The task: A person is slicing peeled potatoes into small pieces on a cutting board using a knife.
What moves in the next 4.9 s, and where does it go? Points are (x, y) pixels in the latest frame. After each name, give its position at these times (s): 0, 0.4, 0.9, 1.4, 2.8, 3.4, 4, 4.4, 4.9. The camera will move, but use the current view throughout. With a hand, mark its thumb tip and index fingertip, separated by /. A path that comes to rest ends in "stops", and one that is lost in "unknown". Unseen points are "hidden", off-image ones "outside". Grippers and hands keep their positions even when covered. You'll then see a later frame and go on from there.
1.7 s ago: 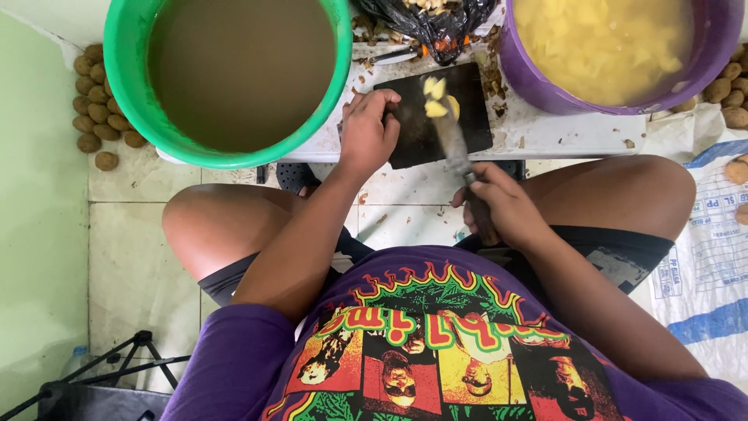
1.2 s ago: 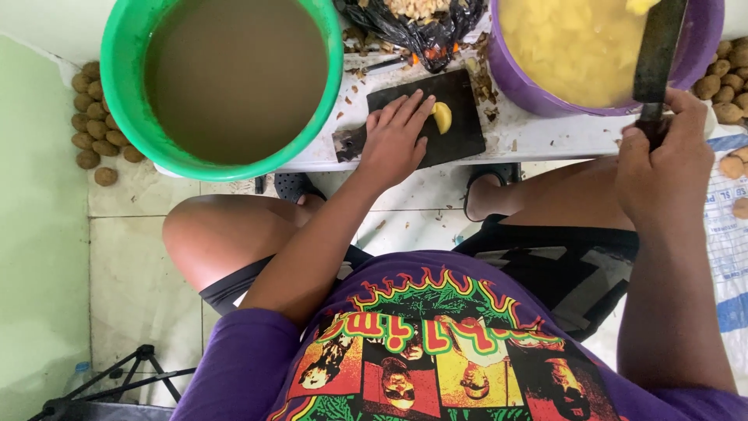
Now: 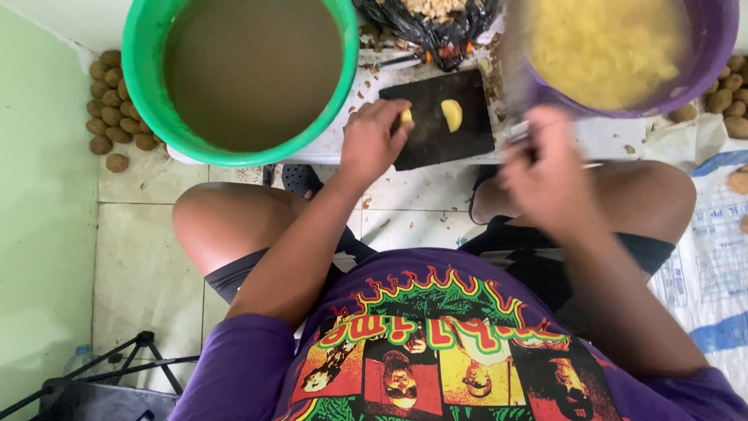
kitchen knife with dark handle: (515, 88) (441, 134) (431, 140) (433, 133) (432, 135) (434, 151) (438, 138) (432, 140) (432, 146)
peeled potato wedge: (406, 116) (413, 127) stops
left hand: (408, 125)/(408, 106) (417, 135)/(411, 120) stops
right hand: (516, 150)/(522, 117) (450, 180)/(460, 163) (439, 183)/(447, 164) (442, 178)/(449, 161) (445, 178)/(449, 159) (449, 194)/(453, 181) (451, 181)/(455, 168) (445, 181)/(449, 168) (446, 190)/(449, 177)

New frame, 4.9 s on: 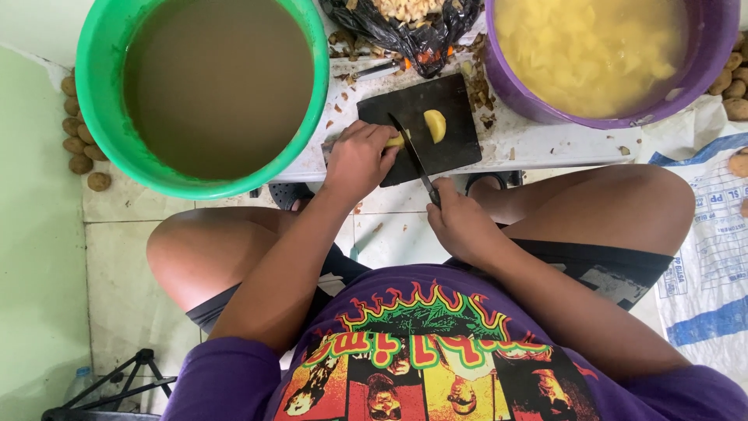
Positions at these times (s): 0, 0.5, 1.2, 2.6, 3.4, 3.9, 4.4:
kitchen knife with dark handle: (416, 160) (414, 152) (415, 162) (419, 172) (418, 166) (420, 176) (430, 182)
right hand: (433, 207)/(437, 192) (431, 196)/(436, 181) (431, 207)/(437, 194) (437, 219)/(441, 205) (436, 213)/(439, 198) (435, 219)/(440, 207) (451, 234)/(458, 218)

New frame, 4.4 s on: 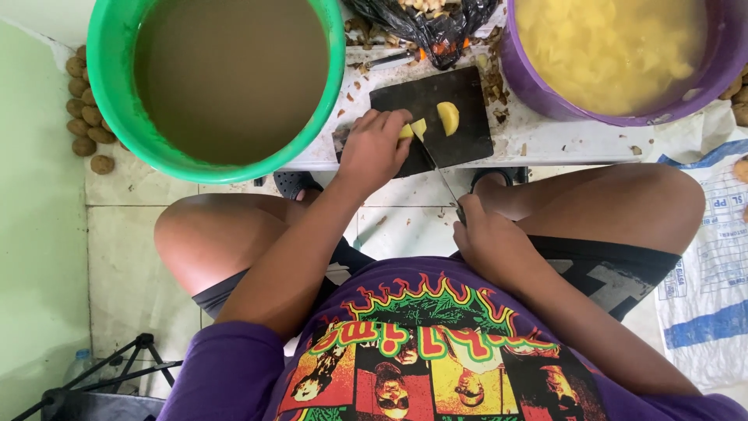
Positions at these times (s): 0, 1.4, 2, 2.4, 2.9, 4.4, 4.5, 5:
right hand: (459, 227)/(466, 211) (447, 209)/(451, 195) (455, 222)/(461, 207) (456, 218)/(461, 201) (449, 217)/(454, 201) stops

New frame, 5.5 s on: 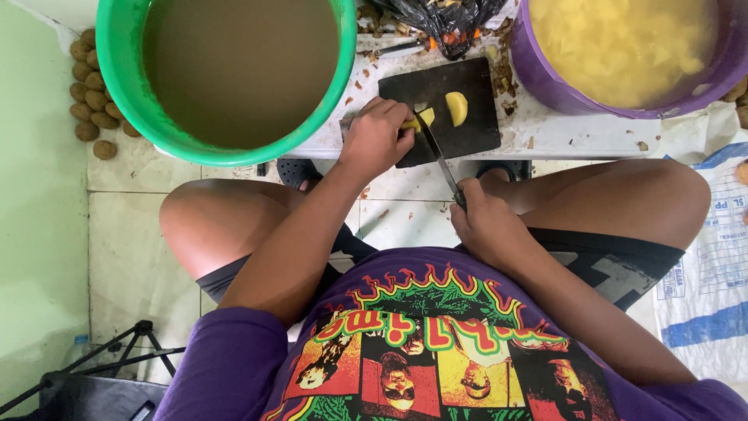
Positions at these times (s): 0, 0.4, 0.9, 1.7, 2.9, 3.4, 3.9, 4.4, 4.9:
right hand: (453, 206)/(460, 191) (454, 204)/(460, 189) (453, 205)/(459, 189) (451, 210)/(458, 198) (456, 206)/(462, 193) (450, 204)/(456, 196) (464, 219)/(469, 206) (466, 212)/(472, 198) (453, 210)/(461, 197)

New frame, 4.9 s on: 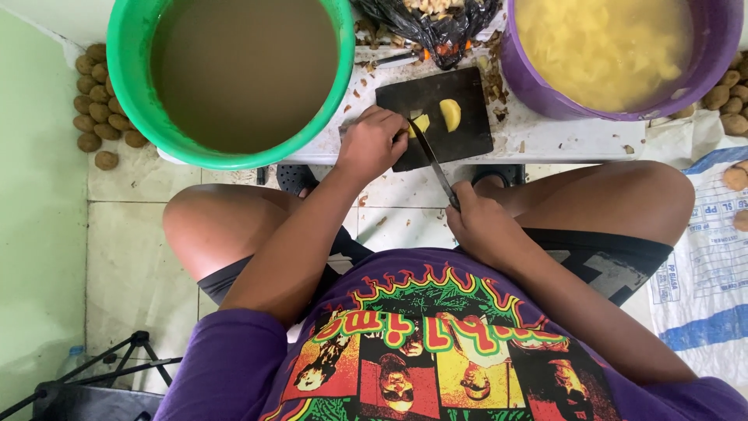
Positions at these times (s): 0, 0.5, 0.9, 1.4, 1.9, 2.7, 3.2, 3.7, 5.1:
right hand: (448, 210)/(455, 198) (443, 209)/(450, 202) (461, 219)/(469, 209) (453, 207)/(458, 196) (447, 209)/(453, 197) (445, 208)/(451, 202) (458, 213)/(464, 209) (455, 210)/(459, 198) (444, 208)/(450, 201)

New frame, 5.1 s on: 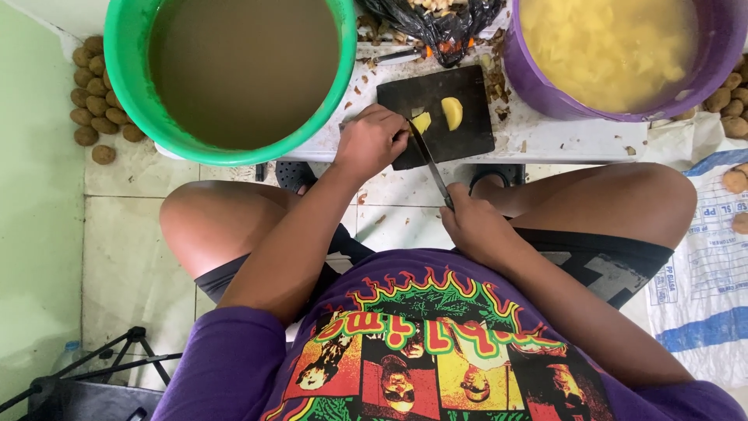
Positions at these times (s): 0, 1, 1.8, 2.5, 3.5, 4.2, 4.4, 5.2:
right hand: (445, 208)/(451, 200) (464, 215)/(466, 203) (450, 207)/(454, 206) (458, 216)/(465, 214) (448, 208)/(454, 200) (446, 208)/(452, 207) (450, 213)/(458, 212) (454, 212)/(458, 204)

